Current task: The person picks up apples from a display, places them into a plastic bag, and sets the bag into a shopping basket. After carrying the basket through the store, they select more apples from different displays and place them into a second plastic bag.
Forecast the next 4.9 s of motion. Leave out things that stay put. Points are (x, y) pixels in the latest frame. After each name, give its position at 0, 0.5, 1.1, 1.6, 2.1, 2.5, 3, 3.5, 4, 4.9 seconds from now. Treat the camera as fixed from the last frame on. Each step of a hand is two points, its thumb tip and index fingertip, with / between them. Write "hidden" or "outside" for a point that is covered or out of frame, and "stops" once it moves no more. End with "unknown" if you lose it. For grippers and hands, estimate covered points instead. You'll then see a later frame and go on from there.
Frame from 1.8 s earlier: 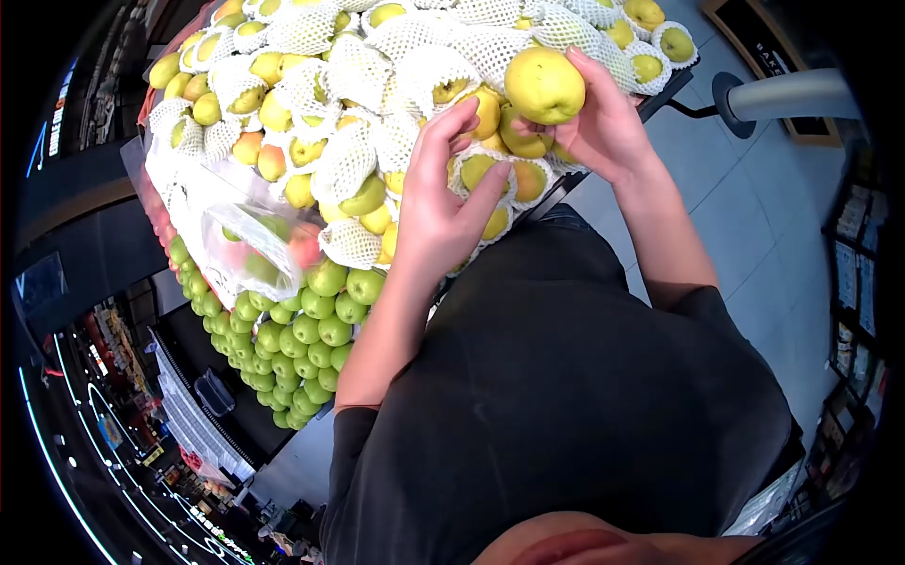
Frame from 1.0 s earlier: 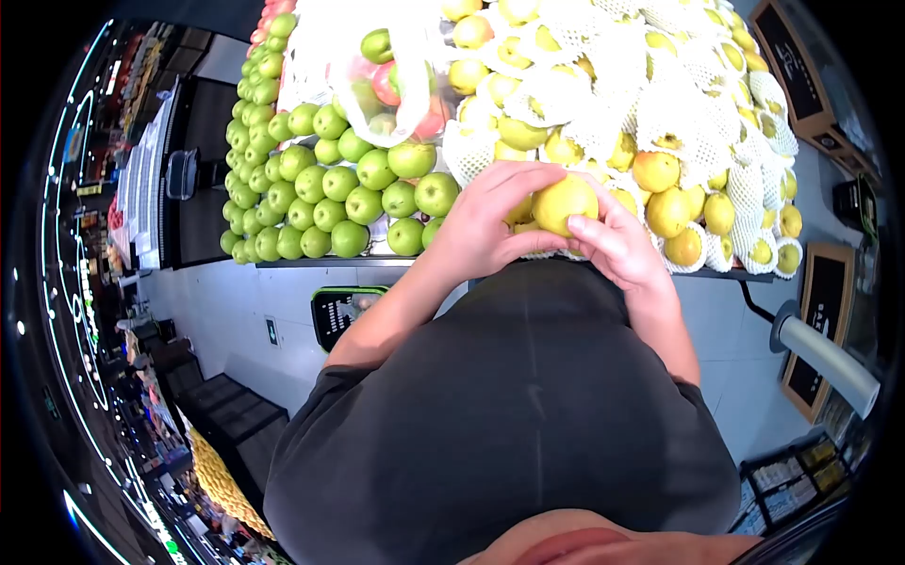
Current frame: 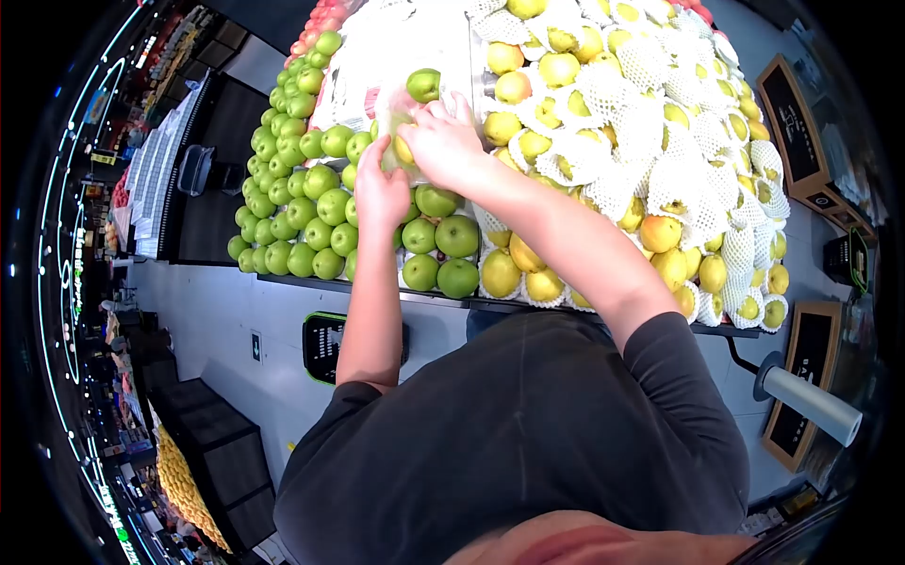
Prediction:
yellow apple in white foam net: (703, 215) (703, 215) (703, 215) (695, 212) (683, 215) (629, 275) (584, 279) (486, 254) (394, 112) (380, 130)
clear plastic bag of apples: (420, 120) (431, 129) (443, 140) (431, 136) (431, 136) (431, 136) (431, 136) (431, 136) (423, 140) (434, 131)
left hand: (397, 170)/(389, 140) (415, 179)/(401, 146) (509, 202)/(505, 173) (599, 282)/(611, 267) (589, 260)/(600, 237) (610, 287)/(627, 263) (543, 303)/(556, 262) (436, 273)/(437, 239) (375, 140)/(384, 124) (391, 128)/(396, 113)
right hand: (419, 144)/(413, 136) (519, 272)/(519, 260) (656, 270)/(663, 261) (664, 210)/(685, 173) (676, 230)/(709, 201) (672, 277)/(637, 247) (590, 297)/(583, 248) (471, 275)/(478, 229) (397, 138)/(393, 96) (388, 148)/(383, 112)

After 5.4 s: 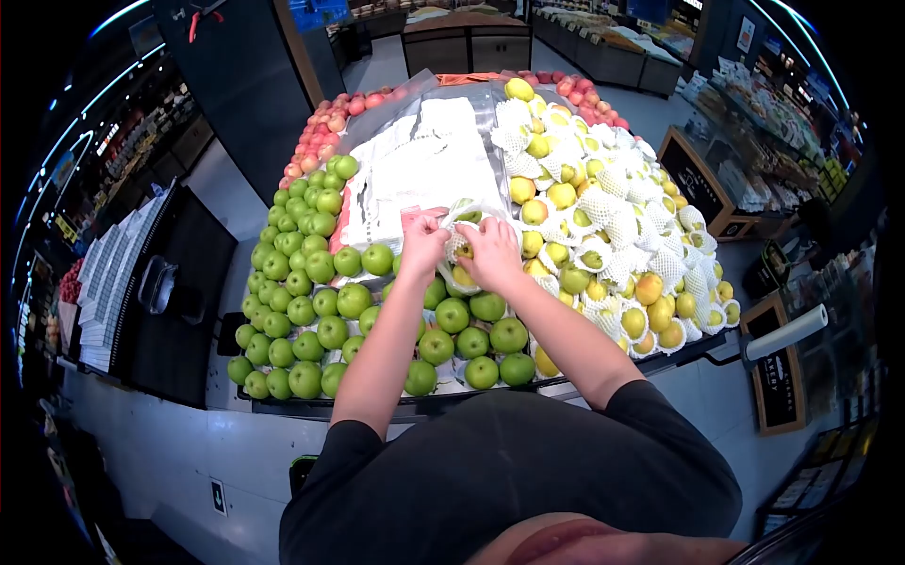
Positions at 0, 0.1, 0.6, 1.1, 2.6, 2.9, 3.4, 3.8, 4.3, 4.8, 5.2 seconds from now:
left hand: (448, 233)/(439, 226) (448, 234)/(440, 225) (427, 238)/(429, 222) (427, 231)/(435, 218) (400, 222)/(401, 213) (360, 222)/(359, 216) (395, 255)/(392, 238) (342, 245)/(347, 227) (461, 286)/(429, 224) (476, 245)/(474, 222) (485, 241)/(480, 226)
right hand: (464, 258)/(461, 228) (462, 260)/(460, 230) (466, 264)/(468, 228) (514, 230)/(515, 222) (536, 197)/(529, 178) (560, 169)/(569, 149) (528, 232)/(530, 206) (589, 208)/(583, 169) (482, 253)/(482, 217) (459, 283)/(440, 263) (506, 233)/(497, 209)

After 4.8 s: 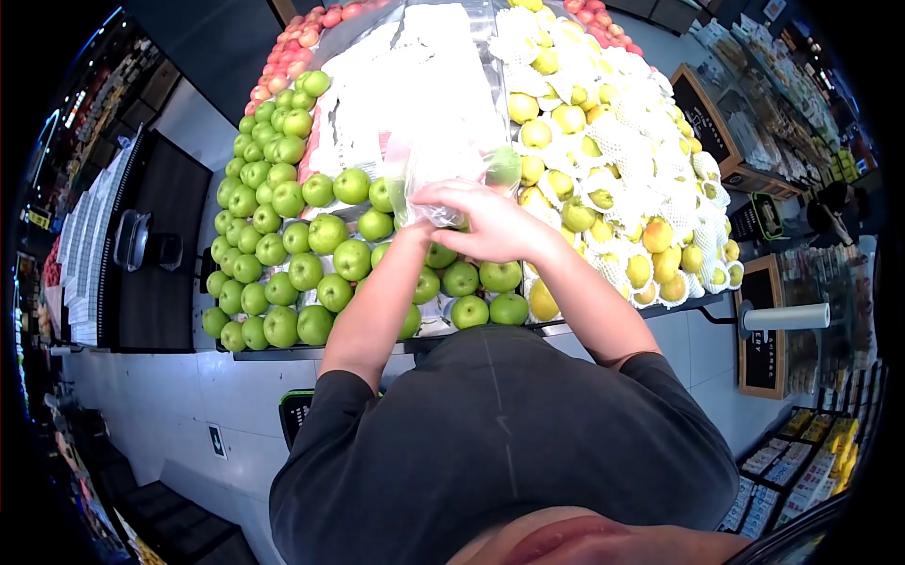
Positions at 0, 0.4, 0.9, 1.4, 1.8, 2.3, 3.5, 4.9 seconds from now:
yellow apple: hidden hidden hidden hidden hidden (469, 192) hidden (438, 482)
clear plastic bag of apples: (455, 181) (455, 171) (448, 157) (491, 170) (469, 163) (471, 170) (391, 277) (459, 456)
left hand: (468, 172)/(466, 144) (478, 167)/(473, 148) (466, 149)/(474, 145) (502, 169)/(503, 145) (525, 220)/(517, 212) (422, 254)/(432, 259) (314, 264)/(345, 256) (428, 484)/(445, 460)
right hand: (446, 225)/(423, 200) (504, 161)/(495, 131) (467, 196)/(461, 169) (437, 191)/(452, 133) (458, 153)/(457, 142) (479, 116)/(464, 124) (355, 223)/(330, 199) (427, 474)/(422, 472)

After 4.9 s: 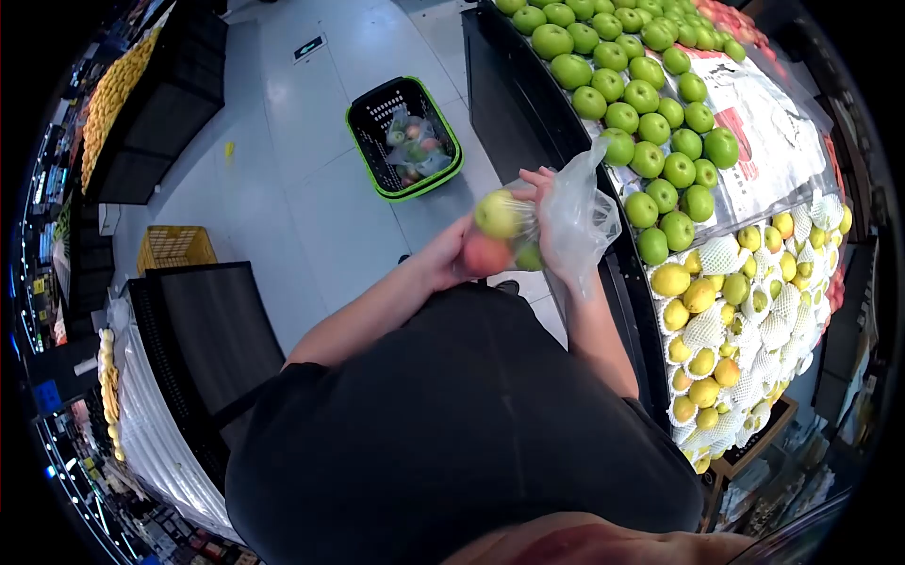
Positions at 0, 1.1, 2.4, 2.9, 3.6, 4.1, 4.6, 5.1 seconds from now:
yellow apple: (498, 215) (361, 137) hidden hidden (393, 160) hidden hidden hidden
yellow apple in white foam net: hidden (389, 137) (397, 162) stops
clear plastic bag of apples: (534, 230) (384, 145) (396, 159) stops
black shopping basket with green handle: (403, 138) (403, 138) (403, 138) (403, 138) (399, 142) (391, 119) (385, 111) (392, 121)
left hand: (479, 207)/(507, 222) (354, 161)/(368, 157) (389, 153)/(395, 161) (392, 159)/(393, 159) (408, 169)/(409, 168) (400, 179)/(399, 175) (365, 138)/(366, 139) (385, 180)/(384, 183)
right hand: (541, 188)/(520, 188) (374, 111)/(378, 110) (390, 169)/(395, 162) (393, 175)/(395, 167) (440, 177)/(447, 189) (427, 149)/(427, 153) (407, 117)/(405, 125) (435, 151)/(433, 162)

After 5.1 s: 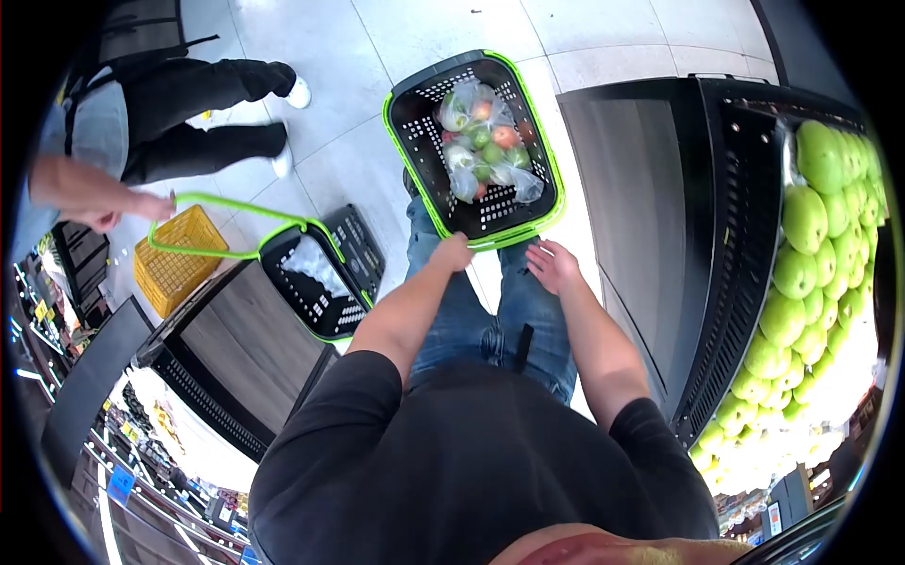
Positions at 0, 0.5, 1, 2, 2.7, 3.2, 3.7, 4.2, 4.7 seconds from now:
black shopping basket with green handle: (474, 148) (469, 146) (472, 148) (380, 189) (344, 145) (350, 55) (336, 47) (335, 32) (361, 86)
left hand: (467, 249)/(462, 242) (421, 162)/(406, 169) (412, 184)/(407, 189) (313, 194)/(307, 151) (208, 213)/(217, 202) (155, 69)/(164, 65) outside unknown
right hand: (546, 240)/(535, 241) (541, 247)/(535, 249) (514, 214)/(503, 223) (376, 110)/(371, 95) (317, 56)/(338, 11) outside outside outside outside

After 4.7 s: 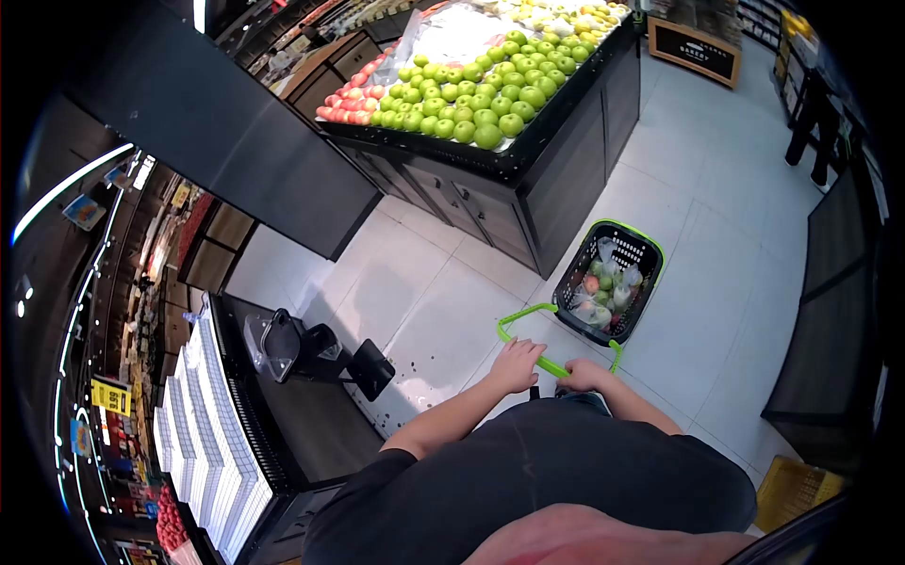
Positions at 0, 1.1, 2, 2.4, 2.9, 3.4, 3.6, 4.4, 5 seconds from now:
black shopping basket with green handle: (609, 282) (601, 232) (659, 209) (677, 210) (676, 220) (643, 243) (617, 262) (605, 259) (650, 192)
left hand: (533, 374)/(542, 348) (536, 313)/(534, 303) (583, 259)/(580, 258) (613, 236)/(607, 234) (602, 285)/(595, 280) (554, 331)/(549, 322) (521, 361)/(519, 354) (494, 351)/(493, 352) (572, 269)/(570, 270)
right hand: (556, 385)/(569, 382) (584, 347)/(586, 346) (642, 291)/(635, 292) (665, 266)/(659, 268) (651, 313)/(652, 315) (596, 356)/(606, 362) (549, 385)/(557, 390) (526, 383)/(532, 387) (607, 294)/(609, 301)

